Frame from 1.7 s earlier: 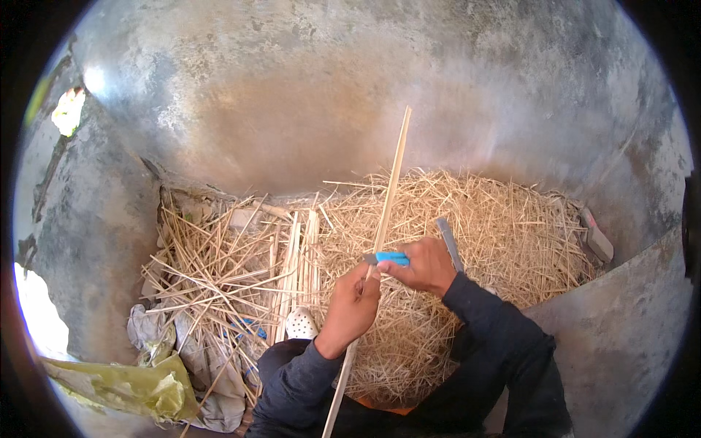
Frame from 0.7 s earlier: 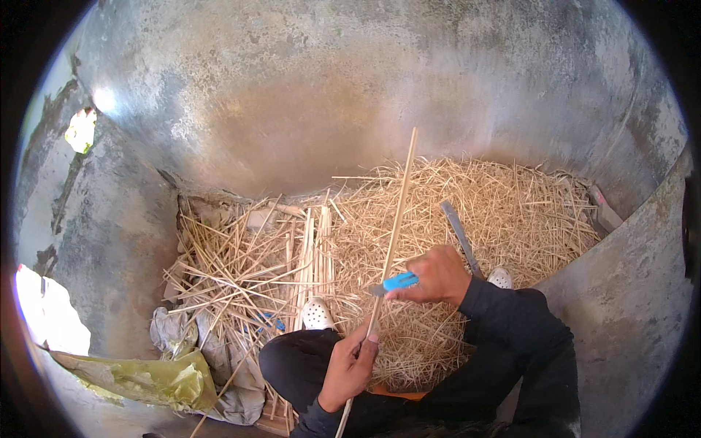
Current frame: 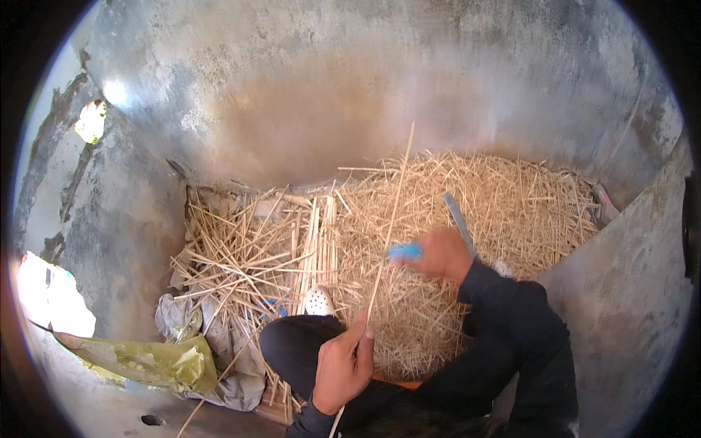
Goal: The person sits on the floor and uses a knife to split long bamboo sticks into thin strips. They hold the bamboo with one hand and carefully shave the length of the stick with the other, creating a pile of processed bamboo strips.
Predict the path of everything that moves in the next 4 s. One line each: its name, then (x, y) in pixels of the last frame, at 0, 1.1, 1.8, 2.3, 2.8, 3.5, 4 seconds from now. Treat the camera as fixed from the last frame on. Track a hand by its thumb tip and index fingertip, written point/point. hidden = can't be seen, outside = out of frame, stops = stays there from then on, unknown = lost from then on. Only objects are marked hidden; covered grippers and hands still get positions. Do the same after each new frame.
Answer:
long flat bamboo strip: (376, 287) (404, 300) (372, 259) (367, 266) (391, 298) (369, 281) (365, 280)
blue utility knife: (404, 252) (467, 165) (404, 245) (393, 257) (437, 163) (394, 284) (395, 254)
left hand: (371, 334)/(367, 314) (386, 368)/(384, 339) (366, 296)/(382, 289) (364, 306)/(378, 304) (385, 344)/(399, 340) (364, 326)/(379, 321) (360, 323)/(375, 325)
right hand: (399, 257)/(429, 253) (453, 160)/(476, 183) (394, 259)/(415, 247) (380, 276)/(413, 248) (424, 164)/(444, 167) (383, 298)/(410, 275) (381, 273)/(411, 252)

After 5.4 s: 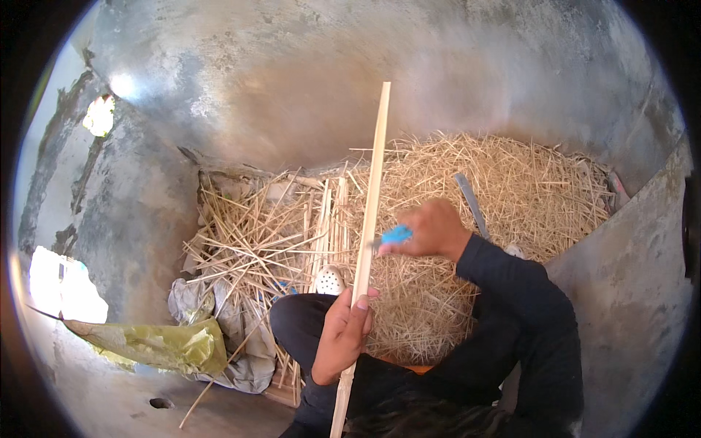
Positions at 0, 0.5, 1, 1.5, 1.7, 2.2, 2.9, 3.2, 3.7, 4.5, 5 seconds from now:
long flat bamboo strip: (365, 257) (359, 252) (385, 277) (354, 253) (372, 257) (364, 252) (384, 278) (390, 283) (397, 298) (412, 307) (413, 304)
blue utility knife: (395, 235) (387, 223) (434, 139) (385, 246) (408, 196) (390, 244) (430, 174) (440, 158) (463, 175) (463, 179) (458, 178)
left hand: (365, 300)/(377, 294) (363, 297)/(373, 293) (380, 328)/(391, 324) (350, 299)/(367, 299) (361, 300)/(377, 303) (362, 304)/(376, 305) (375, 328)/(385, 331) (382, 343)/(393, 344) (391, 350)/(400, 345) unknown
right hand: (382, 258)/(415, 237) (373, 237)/(408, 221) (421, 136)/(443, 149) (377, 248)/(406, 234) (389, 221)/(423, 215) (382, 251)/(409, 235) (407, 192)/(431, 195) (422, 173)/(446, 180) (460, 147)/(452, 176) (449, 167)/(450, 182) (442, 167)/(443, 182)

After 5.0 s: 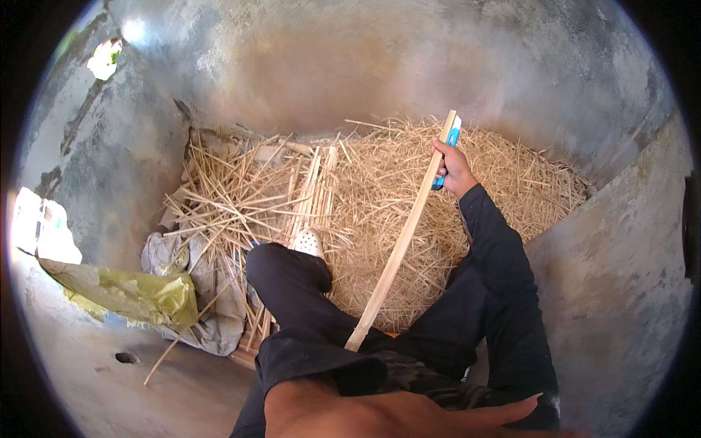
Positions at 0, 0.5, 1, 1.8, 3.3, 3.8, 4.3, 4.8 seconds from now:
long flat bamboo strip: (394, 263) (389, 261) (373, 258) (372, 268) (376, 262) (378, 251) (379, 244) (384, 250)
blue utility knife: (448, 150) (442, 149) (421, 185) (404, 237) hidden (413, 215) (398, 248) (422, 170)
left hand: outside (365, 278)/(359, 239) (369, 277)/(382, 261) (367, 318)/(364, 288) (359, 320)/(368, 296) (365, 290)/(380, 269) (358, 288)/(374, 261) (368, 294)/(380, 268)
right hand: (435, 138)/(434, 151) (433, 135)/(429, 151) (405, 192)/(424, 203) (393, 238)/(425, 232) (474, 133)/(479, 146) (397, 225)/(422, 222) (386, 250)/(413, 237) (398, 189)/(427, 191)

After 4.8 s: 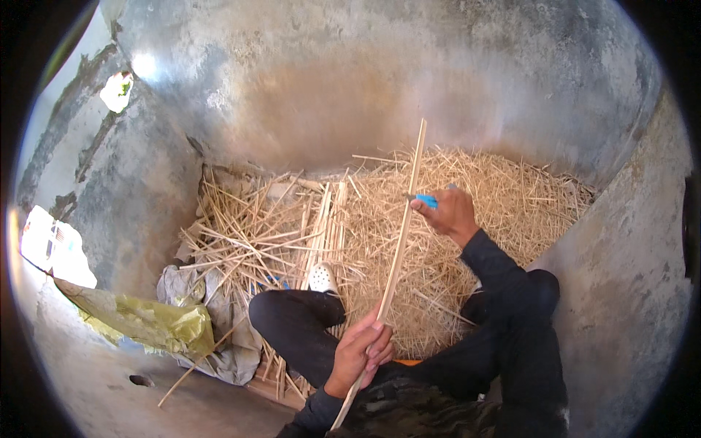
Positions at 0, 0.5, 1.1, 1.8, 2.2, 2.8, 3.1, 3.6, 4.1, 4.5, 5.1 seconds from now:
long flat bamboo strip: (392, 280) (392, 288) (386, 296) (384, 291) (381, 282) (398, 297) (396, 291) (390, 287) (396, 291) (398, 295) (371, 286)
blue utility knife: (426, 200) (412, 254) (417, 235) (421, 213) (413, 241) (448, 198) (431, 219) (414, 252) (417, 259) (424, 242) (457, 193)
left hand: (378, 322)/(389, 297) (384, 337)/(386, 311) (373, 339)/(379, 318) (377, 334)/(374, 307) (375, 330)/(370, 304) (388, 347)/(383, 321) (384, 349)/(381, 322) (384, 335)/(384, 307) (388, 340)/(386, 316) (391, 349)/(387, 320) (356, 323)/(372, 313)
right hand: (404, 221)/(432, 221) (404, 250)/(421, 245) (456, 181)/(462, 204) (399, 237)/(420, 234) (394, 258)/(417, 253) (430, 203)/(440, 213) (419, 224)/(430, 229) (396, 271)/(426, 256) (408, 261)/(428, 254) (417, 240)/(432, 240) (438, 194)/(450, 209)

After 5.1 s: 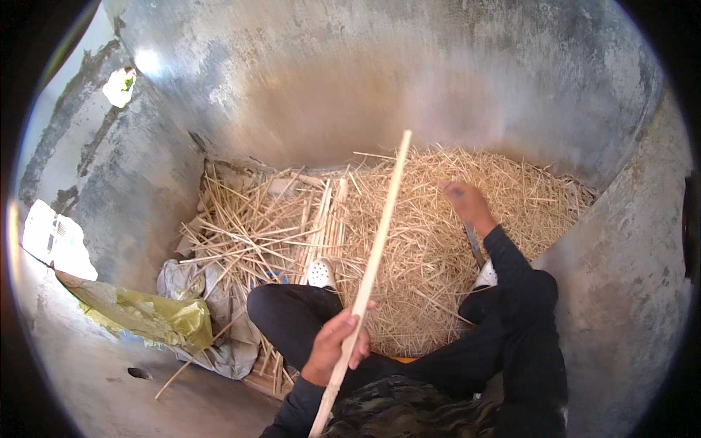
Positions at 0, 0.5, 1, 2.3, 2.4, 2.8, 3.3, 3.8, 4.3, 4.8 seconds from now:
long flat bamboo strip: (368, 281) (377, 279) (387, 284) (386, 284) (385, 279) (385, 282) (393, 296) (360, 283) (381, 280) (380, 285)
blue utility knife: (457, 192) (399, 278) (422, 232) (421, 239) (410, 266) (424, 229) (447, 198) (435, 216) (418, 239) (421, 230)
left hand: (351, 318)/(369, 308) (363, 311)/(378, 318) (373, 318)/(382, 330) (381, 325)/(388, 332) (378, 317)/(386, 325) (382, 314)/(389, 321) (385, 340)/(391, 344) (355, 329)/(364, 332) (374, 316)/(383, 322) (378, 325)/(384, 329)
right hand: (437, 191)/(449, 207) (386, 282)/(415, 270) (411, 235)/(430, 237) (409, 245)/(428, 242) (397, 270)/(423, 258) (406, 241)/(432, 227) (434, 202)/(454, 205) (473, 171)/(481, 191) (400, 254)/(427, 246) (409, 236)/(433, 230)

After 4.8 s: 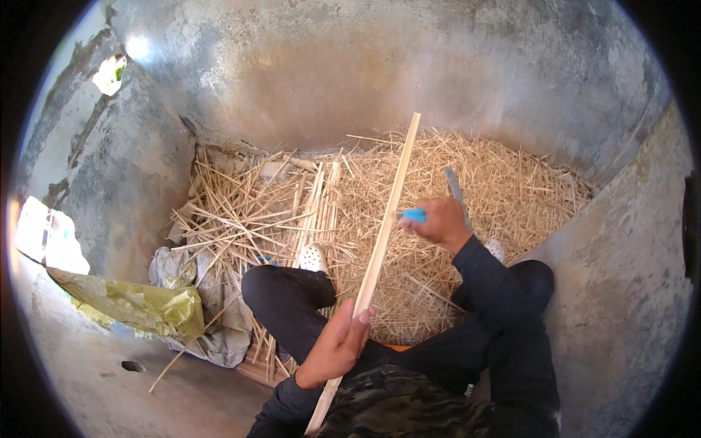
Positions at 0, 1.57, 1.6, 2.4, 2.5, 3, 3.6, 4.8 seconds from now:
long flat bamboo strip: (371, 274) (406, 287) (411, 289) (362, 264) (365, 261) (363, 258) (369, 265) (372, 270)
blue utility knife: (414, 216) (476, 163) (484, 159) (394, 226) (401, 209) (397, 245) (407, 216) (391, 246)
left hand: (369, 315)/(375, 319) (387, 338)/(393, 346) (390, 341)/(394, 349) (358, 308)/(360, 308) (363, 316)/(366, 317) (348, 301)/(360, 311) (359, 311)/(367, 323) (365, 319)/(365, 293)
right hand: (401, 221)/(426, 216) (464, 153)/(474, 172) (475, 147)/(482, 170) (377, 239)/(406, 220) (394, 202)/(418, 199) (387, 244)/(409, 239) (391, 232)/(415, 229) (384, 241)/(408, 229)

